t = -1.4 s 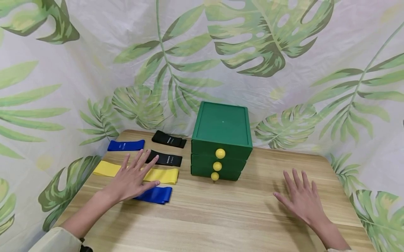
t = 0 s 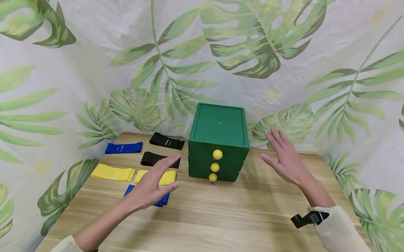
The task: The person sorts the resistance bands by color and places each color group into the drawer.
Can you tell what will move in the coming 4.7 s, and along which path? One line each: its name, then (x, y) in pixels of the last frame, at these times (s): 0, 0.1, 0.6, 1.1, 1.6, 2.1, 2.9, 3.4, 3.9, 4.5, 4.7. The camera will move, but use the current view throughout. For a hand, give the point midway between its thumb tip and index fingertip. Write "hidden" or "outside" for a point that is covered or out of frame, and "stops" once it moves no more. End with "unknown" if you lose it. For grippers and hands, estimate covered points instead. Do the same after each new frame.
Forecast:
green drawer with yellow knob: (218, 152) (218, 152) (218, 152) (218, 152) (218, 152) (218, 152) (219, 154) (219, 159) (218, 164) (218, 168) (218, 168)
left hand: (173, 169) (176, 168) (190, 166) (201, 160) (210, 158) (213, 156) (212, 159) (212, 167) (212, 176) (211, 184) (211, 187)
right hand: (254, 143) (252, 140) (240, 133) (231, 130) (226, 131) stops

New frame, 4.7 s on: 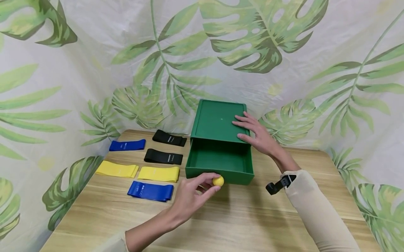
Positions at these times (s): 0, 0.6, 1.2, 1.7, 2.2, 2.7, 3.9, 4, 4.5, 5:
blue resistance band: (150, 191) (150, 191) (150, 191) (150, 191) (150, 191) (159, 190) (156, 187) (157, 186) (164, 178) (164, 162)
left hand: (213, 182) (203, 184) (183, 198) (168, 192) (163, 193) (164, 191) (158, 181) (157, 179) (153, 169) (152, 153)

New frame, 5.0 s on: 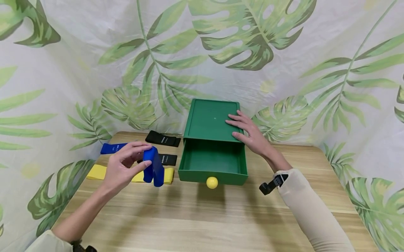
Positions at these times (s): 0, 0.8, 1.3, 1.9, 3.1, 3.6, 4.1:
blue resistance band: (153, 165) (160, 135) (175, 129) (191, 146) (215, 159) (214, 164) (214, 164)
left hand: (144, 155) (148, 122) (164, 115) (188, 131) (212, 153) (210, 154) (197, 147)

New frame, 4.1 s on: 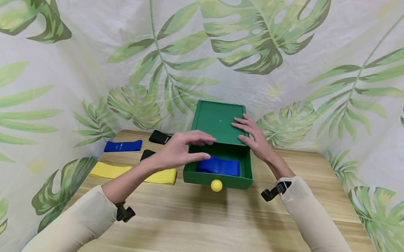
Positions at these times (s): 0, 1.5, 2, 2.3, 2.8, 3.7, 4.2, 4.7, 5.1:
blue resistance band: (123, 146) (123, 146) (123, 146) (123, 146) (123, 146) (137, 142) (135, 146) (137, 142) (144, 140)
left hand: (204, 149) (149, 134) (139, 138) (136, 140) (134, 145) (136, 146) (135, 146) (136, 146) (134, 142)

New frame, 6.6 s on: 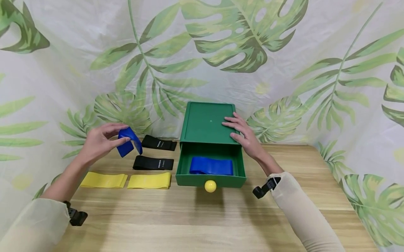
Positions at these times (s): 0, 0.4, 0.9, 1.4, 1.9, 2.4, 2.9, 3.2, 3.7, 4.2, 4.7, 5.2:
blue resistance band: (129, 141) (137, 136) (146, 132) (157, 130) (176, 136) (191, 145) (204, 154) (208, 157) stops
left hand: (122, 133) (128, 128) (135, 123) (146, 121) (164, 126) (183, 137) (200, 146) (206, 151) (207, 159) (202, 156) (200, 175) (201, 194)

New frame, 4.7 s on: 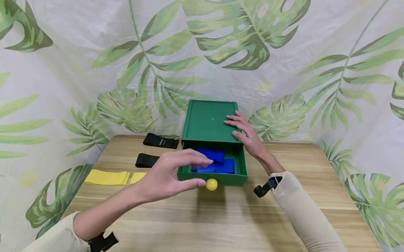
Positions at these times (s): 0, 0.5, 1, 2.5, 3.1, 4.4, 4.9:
green drawer with yellow knob: (212, 168) (212, 168) (212, 168) (212, 162) (212, 156) (212, 149) (212, 149)
left hand: (201, 173) (202, 192) (203, 189) (205, 174) (205, 164) (204, 153) (197, 161)

